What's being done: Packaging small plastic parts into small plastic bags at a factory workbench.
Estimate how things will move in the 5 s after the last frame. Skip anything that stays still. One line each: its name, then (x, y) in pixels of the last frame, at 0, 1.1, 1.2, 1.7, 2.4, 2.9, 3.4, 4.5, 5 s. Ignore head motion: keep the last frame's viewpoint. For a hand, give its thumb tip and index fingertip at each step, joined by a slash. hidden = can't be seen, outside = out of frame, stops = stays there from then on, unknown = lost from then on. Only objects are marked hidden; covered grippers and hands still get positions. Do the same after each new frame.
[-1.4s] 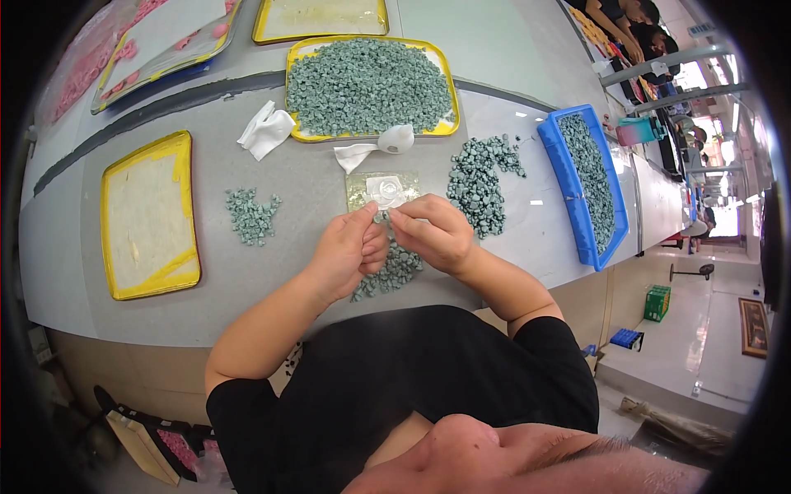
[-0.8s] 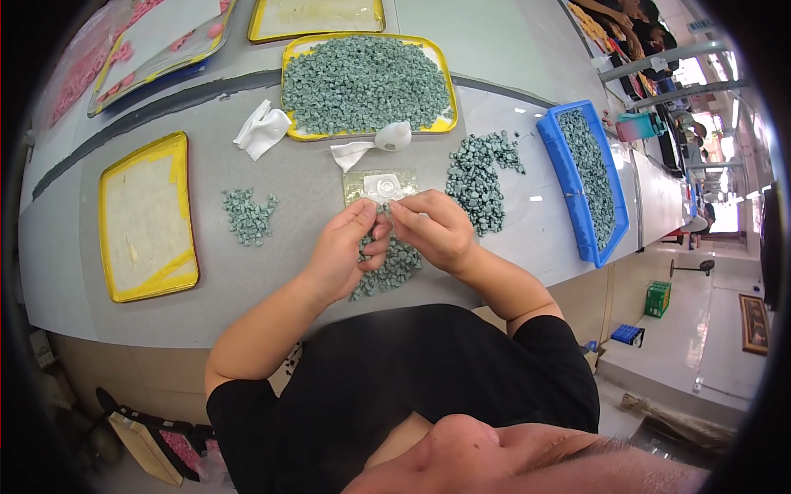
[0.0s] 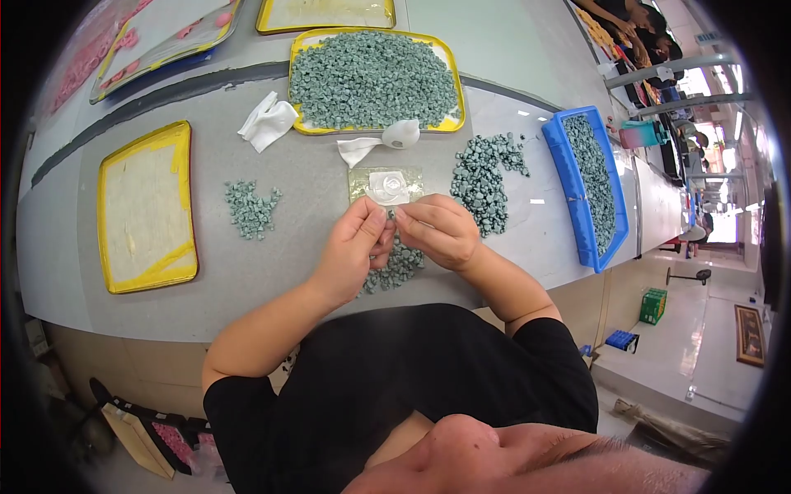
left hand: (380, 211)/(384, 227) (395, 219)/(397, 229) (394, 218)/(398, 229) (398, 222)/(396, 232) (381, 204)/(391, 201) (383, 202)/(398, 199) (398, 220)/(405, 217) (370, 201)/(378, 209) (377, 204)/(380, 206)
right hand: (402, 229)/(400, 214) (408, 222)/(406, 208) (407, 223)/(405, 208) (412, 227)/(408, 217) (458, 179)/(454, 168) (453, 181)/(451, 164) (416, 233)/(412, 218) (416, 209)/(407, 192) (410, 198)/(406, 195)

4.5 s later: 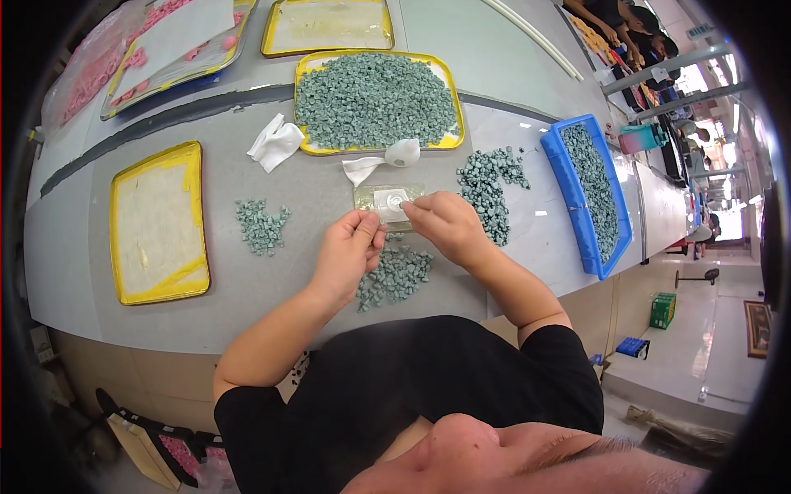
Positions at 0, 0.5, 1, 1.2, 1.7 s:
small grey-green plastic part: (402, 205) (403, 210) (401, 216) (399, 222) (393, 228)
right hand: (418, 223)/(408, 207) (412, 213)/(408, 211) (409, 222)/(411, 216) (407, 232)/(407, 224) (399, 238)/(400, 231)

